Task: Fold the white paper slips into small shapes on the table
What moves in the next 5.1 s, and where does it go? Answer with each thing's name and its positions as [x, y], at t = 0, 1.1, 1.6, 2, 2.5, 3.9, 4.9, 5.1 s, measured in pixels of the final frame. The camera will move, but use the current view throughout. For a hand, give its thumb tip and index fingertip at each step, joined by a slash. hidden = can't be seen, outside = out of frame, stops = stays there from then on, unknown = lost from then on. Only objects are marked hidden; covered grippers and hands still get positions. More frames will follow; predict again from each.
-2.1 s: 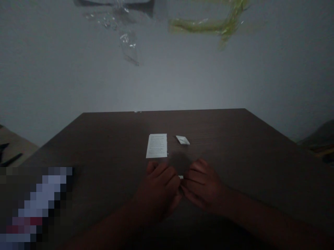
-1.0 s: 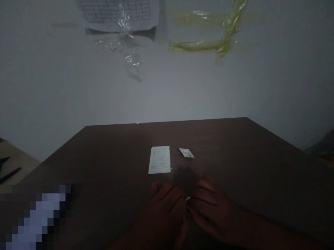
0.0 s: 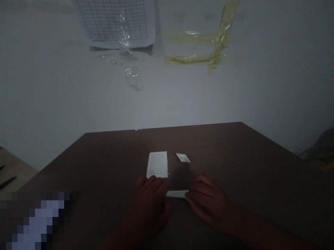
white printed paper slip: [178, 194] [184, 199] [180, 194] [180, 187] [183, 199] [182, 188] [182, 195] [180, 195]
left hand: [159, 198]/[167, 198] [172, 203]/[177, 214] [172, 200]/[178, 211] [166, 195]/[175, 202] [175, 203]/[181, 213] [161, 194]/[165, 198] [171, 201]/[179, 207] [171, 201]/[177, 208]
right hand: [189, 196]/[186, 202] [192, 193]/[189, 200] [187, 198]/[182, 203] [195, 186]/[192, 192] [188, 199]/[186, 206] [189, 191]/[186, 195] [181, 200]/[183, 207] [181, 202]/[182, 208]

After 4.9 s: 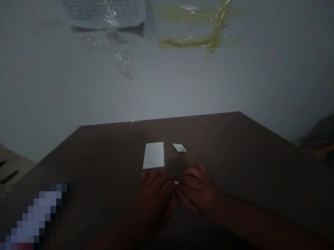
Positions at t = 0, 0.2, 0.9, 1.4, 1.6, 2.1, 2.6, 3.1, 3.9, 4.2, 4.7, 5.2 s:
white printed paper slip: [176, 183] [175, 182] [174, 180] [173, 186] [174, 186] [177, 186] [173, 189] [174, 185] [177, 189] [175, 175] [174, 185] [176, 189]
left hand: [166, 188]/[174, 193] [167, 188]/[172, 195] [154, 180]/[158, 184] [161, 191]/[170, 192] [166, 193]/[173, 196] [166, 194]/[173, 196] [162, 193]/[169, 191] [165, 187]/[171, 187] [165, 191]/[169, 199] [165, 184]/[168, 189] [164, 193]/[172, 194] [169, 200]/[174, 205]
right hand: [176, 187]/[178, 193] [176, 188]/[177, 194] [180, 182]/[179, 186] [178, 189]/[177, 192] [178, 191]/[178, 195] [177, 191]/[179, 198] [179, 190]/[179, 195] [180, 188]/[178, 191] [188, 177]/[186, 182] [186, 179]/[180, 178] [182, 191]/[178, 192] [180, 190]/[176, 183]

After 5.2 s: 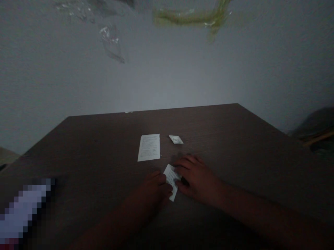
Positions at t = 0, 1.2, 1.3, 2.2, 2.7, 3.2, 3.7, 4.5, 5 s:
left hand: [165, 192]/[170, 196] [167, 193]/[178, 178] [168, 193]/[177, 178] [164, 190]/[177, 177] stops
right hand: [176, 182]/[172, 175] [182, 177]/[183, 170] [184, 171]/[185, 165] [183, 173]/[186, 167] [181, 186]/[183, 178] [183, 184]/[185, 177] [178, 201]/[174, 187] [177, 201]/[175, 185] [178, 191]/[180, 180]

